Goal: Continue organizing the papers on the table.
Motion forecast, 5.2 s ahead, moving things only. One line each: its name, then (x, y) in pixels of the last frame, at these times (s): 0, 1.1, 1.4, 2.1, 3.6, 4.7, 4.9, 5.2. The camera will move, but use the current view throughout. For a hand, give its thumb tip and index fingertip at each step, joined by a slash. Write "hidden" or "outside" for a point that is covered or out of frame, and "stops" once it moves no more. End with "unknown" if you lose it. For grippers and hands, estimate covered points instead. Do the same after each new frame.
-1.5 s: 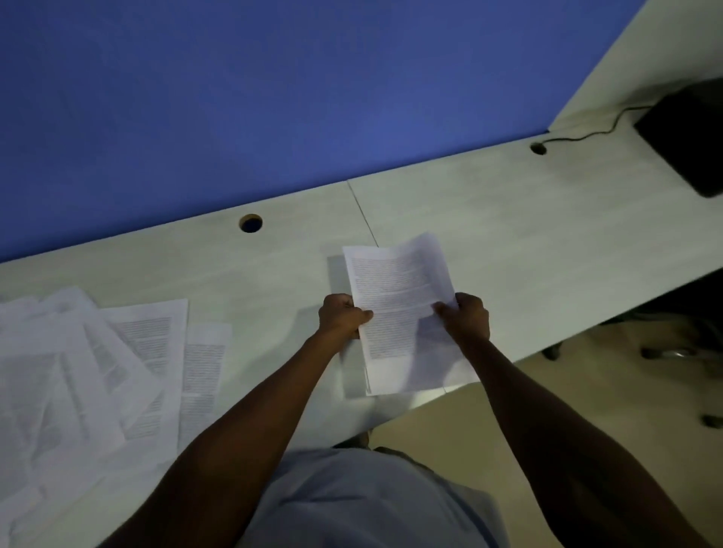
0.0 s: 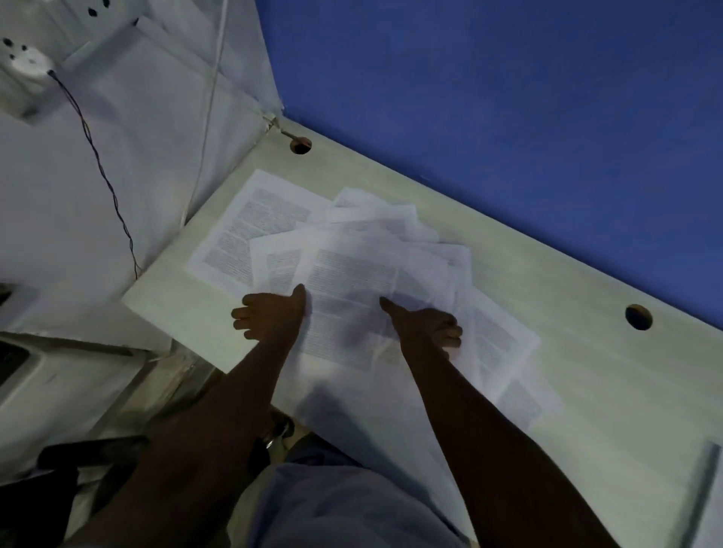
stack of printed papers: (345, 299) (358, 269) (353, 266) (365, 256) (427, 349) (453, 360) (456, 350) (473, 349)
left hand: (302, 289)/(249, 306) (344, 263)/(319, 241) (339, 271)/(340, 243) (337, 252)/(341, 229) (422, 377)/(409, 363) (378, 332)/(391, 319) (395, 320)/(398, 313) (408, 301)/(412, 299)
right hand: (384, 297)/(453, 323) (362, 284)/(406, 272) (357, 271)/(388, 268) (387, 279)/(389, 261) (480, 398)/(484, 390) (501, 383)/(487, 359) (496, 385)/(490, 362) (504, 374)/(498, 357)

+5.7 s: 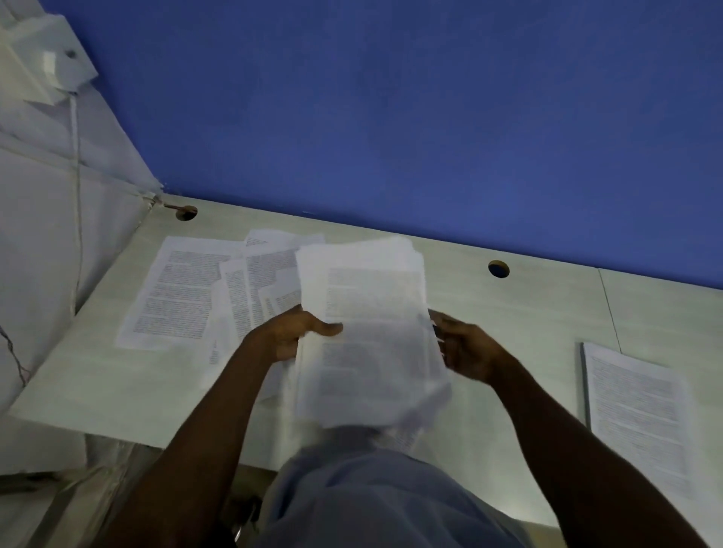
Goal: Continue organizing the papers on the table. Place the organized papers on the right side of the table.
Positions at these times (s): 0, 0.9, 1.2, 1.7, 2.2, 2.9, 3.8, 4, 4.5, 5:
stack of printed papers: (367, 333) (371, 321) (369, 345) (386, 319) (495, 361) (628, 434) (625, 410) stops
stack of printed papers: (265, 288) (265, 288) (265, 288) (265, 288) (265, 288) (265, 288) (265, 288) (265, 288) (189, 244) (174, 223)
left hand: (341, 331)/(350, 310) (346, 349)/(350, 325) (354, 325)/(352, 305) (360, 346)/(357, 326) (463, 356)/(460, 358) (618, 429)/(590, 417) (320, 369)/(308, 369) (275, 350)/(236, 357) (260, 314)/(203, 334) (257, 295)/(217, 310)
right hand: (431, 320)/(417, 313) (398, 348)/(393, 334) (398, 320)/(399, 304) (401, 346)/(403, 333) (534, 376)/(534, 381) (694, 459)/(716, 456) (393, 351)/(390, 344) (350, 339)/(383, 310) (303, 325)/(367, 306) (301, 312)/(357, 295)

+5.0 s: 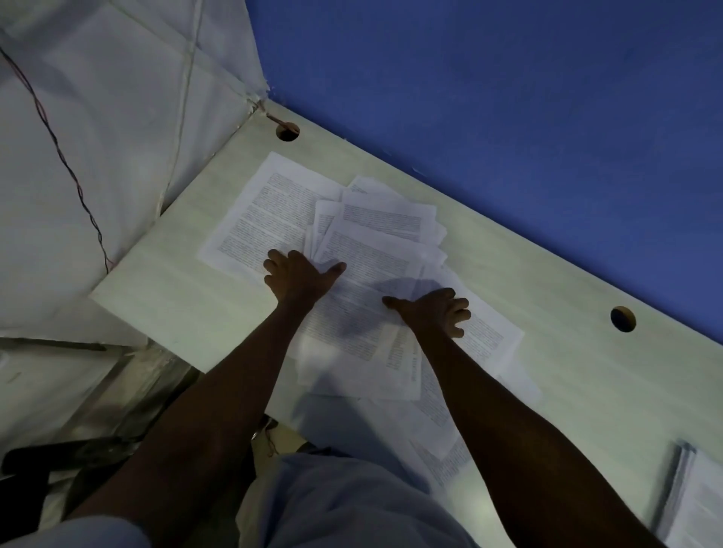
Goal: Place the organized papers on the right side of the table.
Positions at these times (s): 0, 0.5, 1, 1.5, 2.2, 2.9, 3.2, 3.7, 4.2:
stack of printed papers: (364, 296) (374, 292) (346, 273) (380, 317) (405, 343) (404, 345) (388, 369) (408, 363) (417, 364)
left hand: (344, 263)/(297, 262) (366, 303)/(353, 275) (321, 305)/(336, 281) (364, 298)/(367, 281) (393, 364)/(387, 360) (288, 308)/(323, 324) (323, 349)/(337, 341) (349, 325)/(360, 323) (393, 355)/(409, 334)
right hand: (384, 298)/(448, 297) (385, 297)/(429, 290) (410, 269)/(392, 276) (410, 338)/(416, 316) (447, 411)/(451, 390) (461, 401)/(459, 377) (462, 418)/(459, 409) (466, 390)/(464, 373) (518, 386)/(492, 377)

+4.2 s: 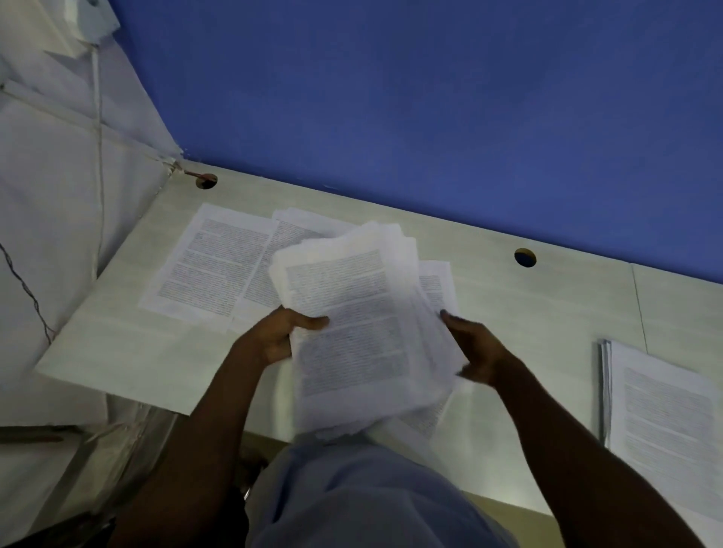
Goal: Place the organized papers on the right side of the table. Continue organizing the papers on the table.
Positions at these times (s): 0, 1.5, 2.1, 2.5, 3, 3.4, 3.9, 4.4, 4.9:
stack of printed papers: (356, 330) (400, 351) (411, 321) (482, 347) (671, 436) (670, 443) (674, 428) stops
left hand: (329, 324)/(341, 305) (376, 363)/(386, 333) (395, 341)/(396, 323) (449, 334)/(447, 327) (639, 414)/(621, 412) (636, 411)/(619, 418) (519, 372)/(516, 382) (368, 338)/(335, 340) (376, 352)/(347, 318)
right hand: (434, 314)/(417, 319) (437, 332)/(435, 316) (433, 350)/(440, 337) (528, 369)/(528, 373) outside outside (576, 381)/(569, 381) (421, 335)/(474, 339) (406, 328)/(441, 346)

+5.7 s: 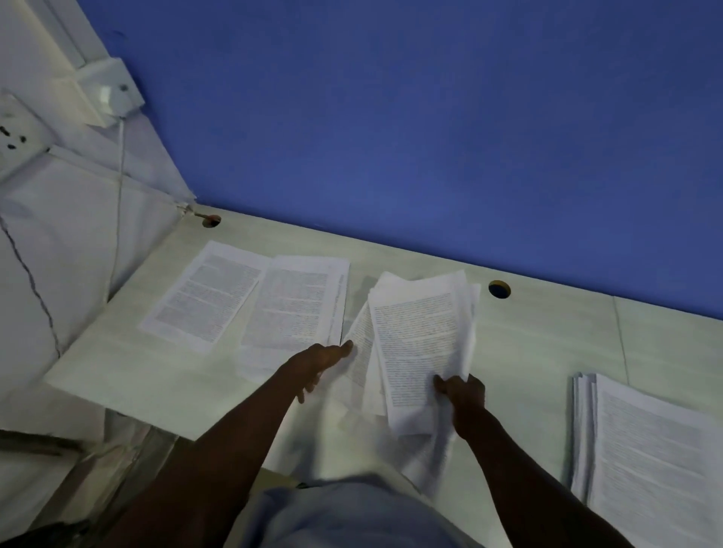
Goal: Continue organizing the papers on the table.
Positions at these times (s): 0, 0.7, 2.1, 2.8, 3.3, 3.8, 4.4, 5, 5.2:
stack of printed papers: (418, 356) (404, 365) (377, 362) (313, 304) (314, 288) (306, 326) (320, 323) (336, 318) (333, 310)
left hand: (355, 341)/(330, 360) (386, 362)/(382, 353) (367, 359)/(365, 343) (284, 286)/(260, 301) (278, 265)/(270, 291) (284, 311)/(272, 321) (287, 319)/(277, 325) (319, 321)/(315, 331) (324, 306)/(319, 319)
right hand: (432, 384)/(441, 387) (452, 385)/(453, 377) (393, 356)/(399, 342) (307, 278)/(348, 260) (315, 262)/(324, 261) (313, 315)/(330, 303) (330, 296)/(341, 285) (337, 296)/(353, 278) (337, 283)/(343, 268)

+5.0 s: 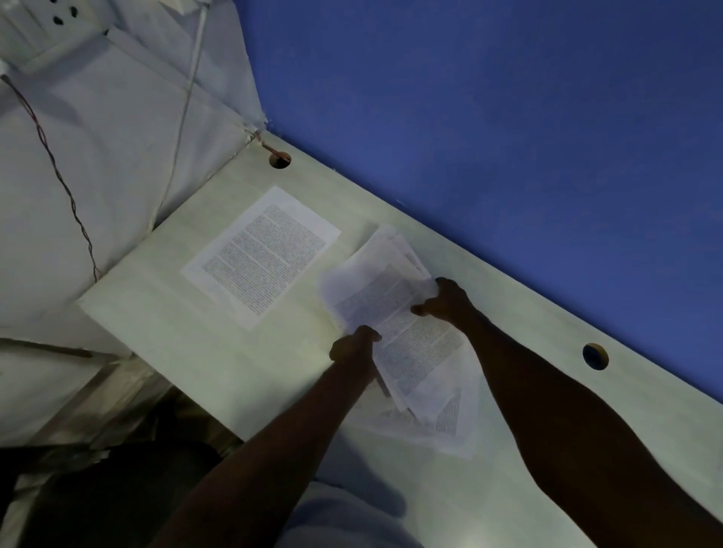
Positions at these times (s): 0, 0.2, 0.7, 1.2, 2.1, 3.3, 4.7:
stack of printed papers: (395, 325) (398, 322) (423, 375) (417, 409) (267, 268) (442, 391) (610, 391)
left hand: (385, 341)/(374, 343) (400, 336)/(387, 340) (358, 367)/(352, 392) (390, 399)/(376, 395) (258, 224)/(234, 205) (422, 374)/(435, 346) (593, 371)/(583, 353)
right hand: (410, 313)/(431, 290) (418, 302)/(426, 280) (431, 335)/(434, 312) (416, 379)/(428, 336) (291, 246)/(311, 256) (464, 402)/(471, 366) (615, 452)/(628, 423)

